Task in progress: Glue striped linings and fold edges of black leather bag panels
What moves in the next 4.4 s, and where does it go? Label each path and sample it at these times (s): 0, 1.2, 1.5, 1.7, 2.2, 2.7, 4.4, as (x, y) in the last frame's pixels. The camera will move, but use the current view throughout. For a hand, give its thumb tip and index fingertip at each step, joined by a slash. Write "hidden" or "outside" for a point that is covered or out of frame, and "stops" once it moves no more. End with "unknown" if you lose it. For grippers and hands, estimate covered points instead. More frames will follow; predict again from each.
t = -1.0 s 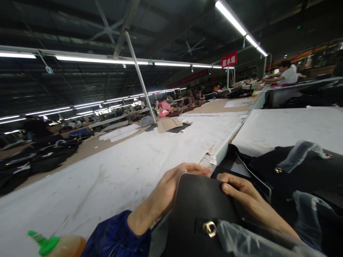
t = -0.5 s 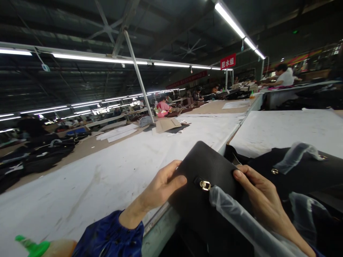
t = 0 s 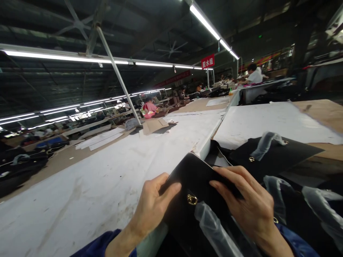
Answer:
black leather bag panel with wrapped handle: (201, 203) (217, 232) (208, 228) (207, 237) (207, 234) (195, 220) hidden
black leather bag panel with wrapped handle: (222, 156) (222, 156) (222, 156) (222, 156) (222, 156) (222, 156) (235, 164)
left hand: (180, 180)/(164, 194) (197, 213)/(201, 221) (188, 209)/(186, 223) (190, 211)/(187, 230) (189, 210)/(185, 233) (179, 185)/(180, 183) (167, 177)/(166, 181)
right hand: (214, 178)/(213, 171) (213, 191)/(224, 211) (199, 209)/(207, 199) (202, 207)/(207, 212) (204, 197)/(208, 211) (201, 188)/(208, 200) (243, 152)/(246, 155)

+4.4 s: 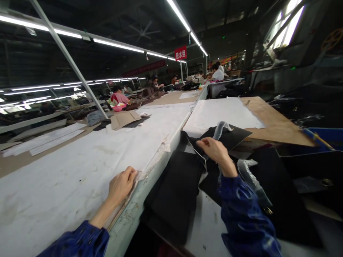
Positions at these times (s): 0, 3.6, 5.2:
black leather bag panel with wrapped handle: (214, 182) hidden outside
black leather bag panel with wrapped handle: (265, 189) (260, 174) (129, 161)
black leather bag panel with wrapped handle: (197, 150) (133, 152) (133, 152)
right hand: (201, 139)/(204, 141) (260, 173)/(260, 153) (138, 151)/(141, 143)

